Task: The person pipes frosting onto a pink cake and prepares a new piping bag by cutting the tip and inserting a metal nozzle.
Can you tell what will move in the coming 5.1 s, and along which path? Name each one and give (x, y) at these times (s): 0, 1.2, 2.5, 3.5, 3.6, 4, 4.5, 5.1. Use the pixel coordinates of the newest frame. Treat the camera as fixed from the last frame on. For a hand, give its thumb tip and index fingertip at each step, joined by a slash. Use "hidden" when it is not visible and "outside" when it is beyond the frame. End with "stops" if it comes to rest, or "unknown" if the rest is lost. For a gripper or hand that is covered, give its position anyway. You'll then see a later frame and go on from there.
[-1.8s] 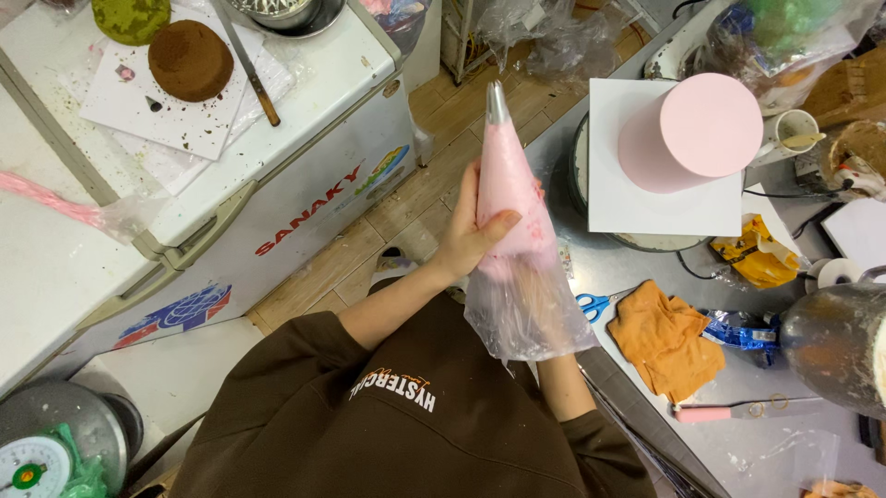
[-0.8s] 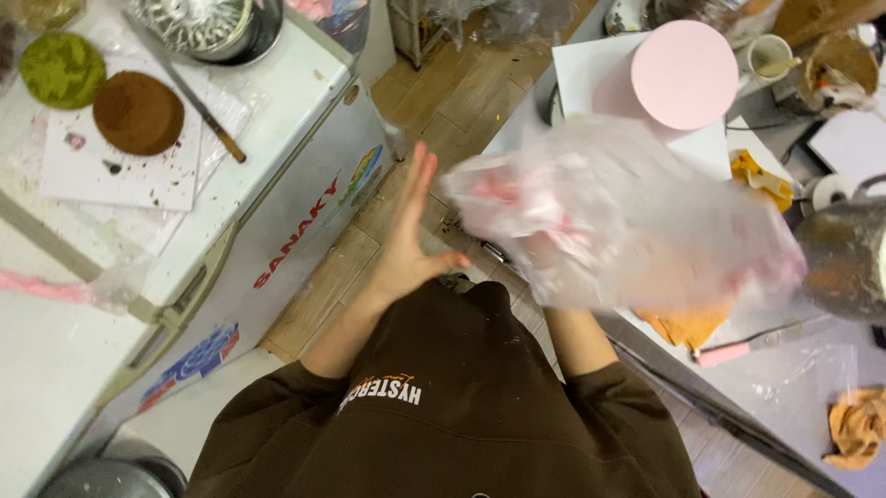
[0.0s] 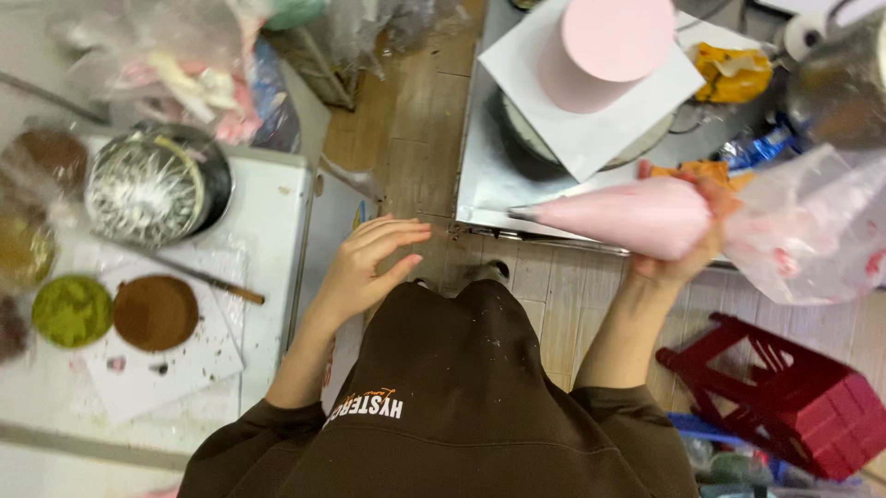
piping bag of pink frosting with metal nozzle: (651, 219) (812, 65) (804, 58) (816, 57) (816, 58) (813, 58) (813, 54) (805, 51)
pink cake on white square board: (606, 53) (609, 52) (630, 55) (628, 54) (628, 54) (625, 55) (623, 55) (613, 57)
round cake turntable: (581, 118) (596, 71) stops
left hand: (420, 259)/(427, 232) (443, 102)/(478, 112) (484, 122)/(495, 144) (471, 118)/(489, 136) (470, 117)/(489, 134) (454, 116)/(481, 130) (453, 117)/(483, 132) (458, 120)/(488, 137)
right hand: (721, 206)/(703, 194) outside outside/(872, 39) outside outside outside outside outside/(879, 29)

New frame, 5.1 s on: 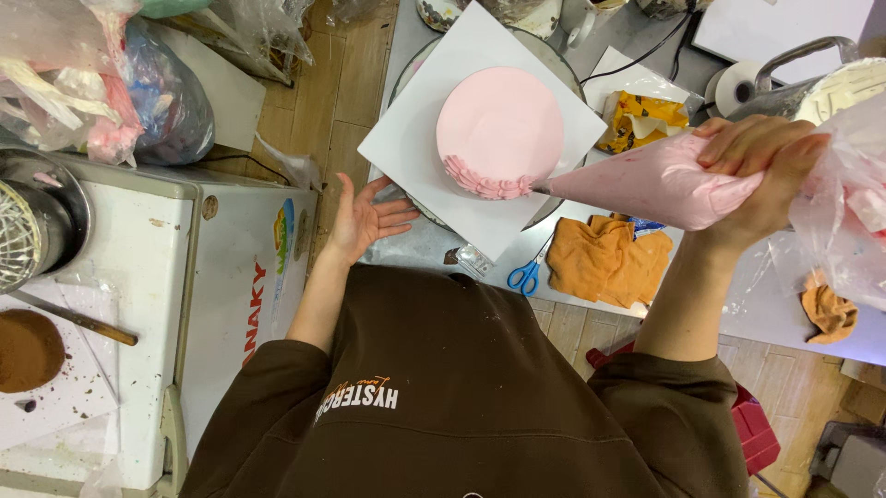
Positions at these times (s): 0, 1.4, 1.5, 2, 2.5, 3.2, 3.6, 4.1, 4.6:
piping bag of pink frosting with metal nozzle: (676, 180) (717, 180) (695, 175) (641, 175) (655, 167) (665, 160) stops
pink cake on white square board: (498, 133) (493, 122) (493, 120) (493, 116) (491, 115) (491, 107) (493, 103) (497, 100) (502, 96)
right hand: (821, 142)/(748, 173) (865, 173)/(838, 132) (851, 166)/(784, 163) (770, 160)/(695, 184) (798, 147)/(724, 175) (806, 127)/(739, 162) (812, 126)/(738, 161) (812, 128)/(736, 156) (816, 129)/(743, 159)

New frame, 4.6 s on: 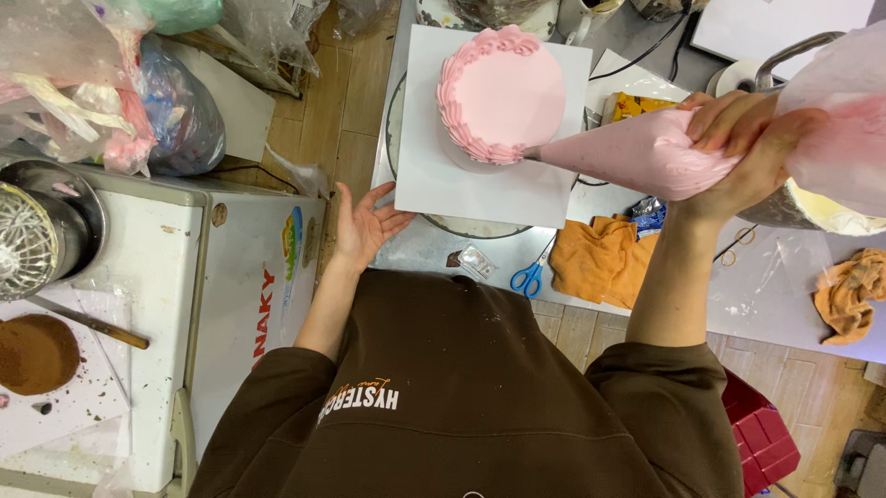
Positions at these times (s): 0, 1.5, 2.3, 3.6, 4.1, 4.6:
piping bag of pink frosting with metal nozzle: (662, 154) (688, 157) (700, 160) hidden (718, 239) (664, 251)
pink cake on white square board: (500, 100) (516, 106) (518, 110) (517, 108) (495, 97) (488, 108)
left hand: (337, 185)/(393, 185) (331, 183)/(387, 180) (333, 184)/(389, 180) (371, 188)/(422, 196) (337, 179)/(383, 166) (350, 191)/(401, 191)
right hand: (806, 120)/(735, 153) (843, 126)/(766, 162) (856, 130)/(781, 168) unknown

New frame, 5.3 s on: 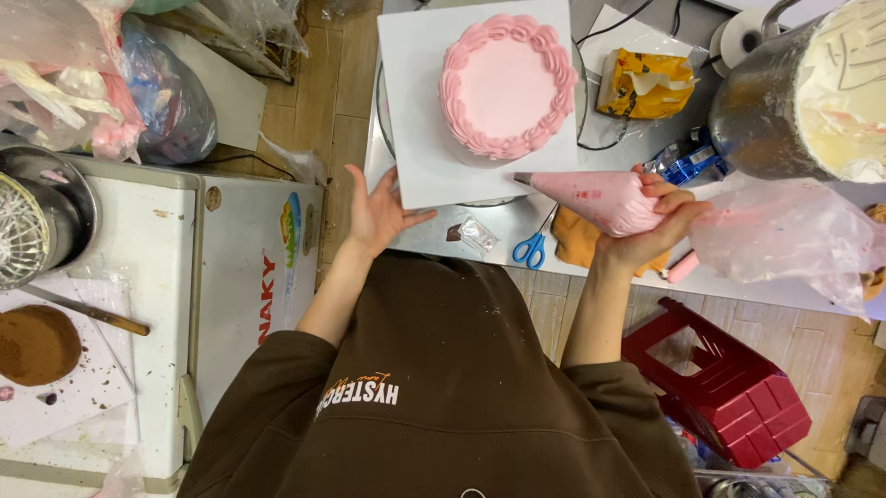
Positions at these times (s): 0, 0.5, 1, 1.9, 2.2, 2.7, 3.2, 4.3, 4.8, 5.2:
piping bag of pink frosting with metal nozzle: (616, 201) (612, 190) (615, 182) (618, 177) (617, 176) (613, 170) (613, 161) (606, 147) (604, 142) (607, 137)
pink cake on white square board: (505, 90) (508, 89) (509, 88) (503, 94) (498, 95) (491, 94) (484, 91) (478, 75) (479, 67) (482, 63)
left hand: (343, 167)/(406, 162) (355, 170)/(413, 172) (338, 168)/(404, 167) (324, 165)/(389, 154) (326, 165)/(385, 156) (326, 164)/(388, 157) (323, 161)/(386, 153) (318, 158)/(377, 153) (321, 158)/(385, 154) (328, 160)/(391, 161)
right hand: (710, 211)/(664, 210) (703, 194)/(656, 196) (711, 185)/(665, 189) (713, 168)/(675, 180) (709, 162)/(672, 176) (707, 155)/(666, 171) (704, 147)/(663, 165) (695, 124)/(657, 145) (695, 116)/(662, 136) (696, 107)/(666, 130)

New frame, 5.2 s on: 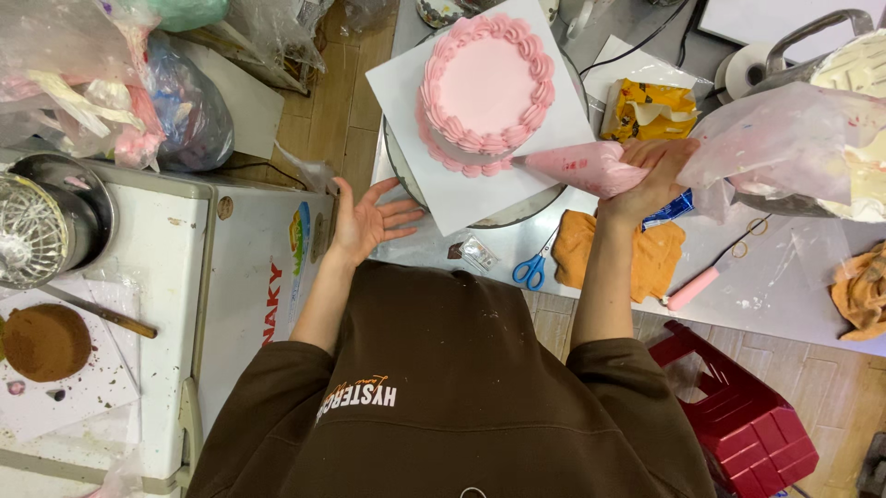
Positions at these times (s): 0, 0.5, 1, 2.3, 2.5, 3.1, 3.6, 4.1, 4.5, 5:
piping bag of pink frosting with metal nozzle: (604, 167) (606, 165) (615, 165) (634, 177) (634, 178) (637, 178) (639, 180) (781, 211) (720, 261) (665, 270)
pink cake on white square board: (486, 90) (492, 86) (500, 87) (514, 97) (514, 100) (513, 108) (511, 111) (514, 96) (489, 88) (492, 97)
left hand: (333, 178)/(395, 179) (334, 179)/(396, 181) (325, 180)/(392, 177) (319, 175)/(387, 171) (314, 174)/(378, 164) (313, 176)/(376, 168) (318, 178)/(383, 169) (368, 192)/(433, 199) (431, 202)/(423, 181) (429, 257)/(428, 223)
right hand: (690, 143)/(662, 163) (694, 142)/(666, 161) (702, 145)/(675, 162) (720, 157)/(689, 175) (722, 160)/(690, 176) (730, 160)/(695, 176) (735, 165)/(695, 178) (878, 283)/(839, 201) (792, 294)/(769, 242) (777, 281)/(723, 296)

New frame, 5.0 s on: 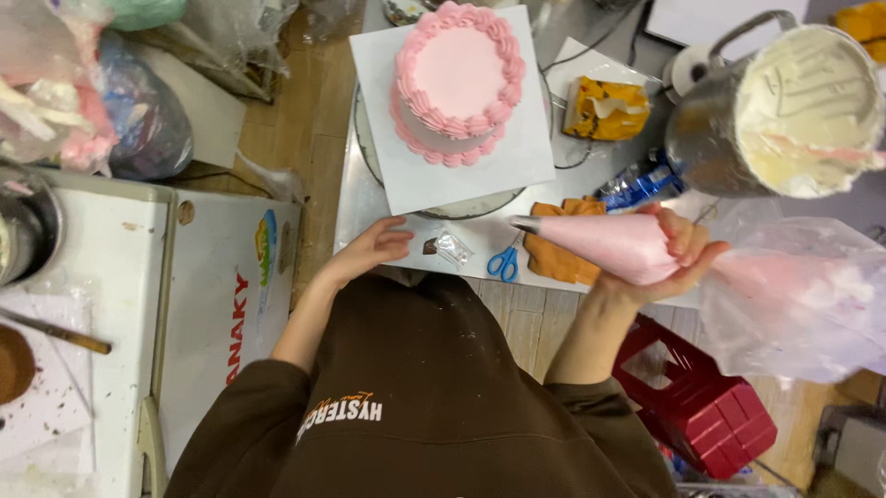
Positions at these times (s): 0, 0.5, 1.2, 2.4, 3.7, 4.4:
piping bag of pink frosting with metal nozzle: (630, 246) (364, 351) outside (192, 483) outside outside
left hand: (405, 250)/(403, 219) (261, 407)/(299, 327) outside outside outside outside
right hand: (728, 248)/(683, 265) (438, 319)/(390, 291) (265, 392)/(257, 376) (272, 409)/(240, 427) outside outside

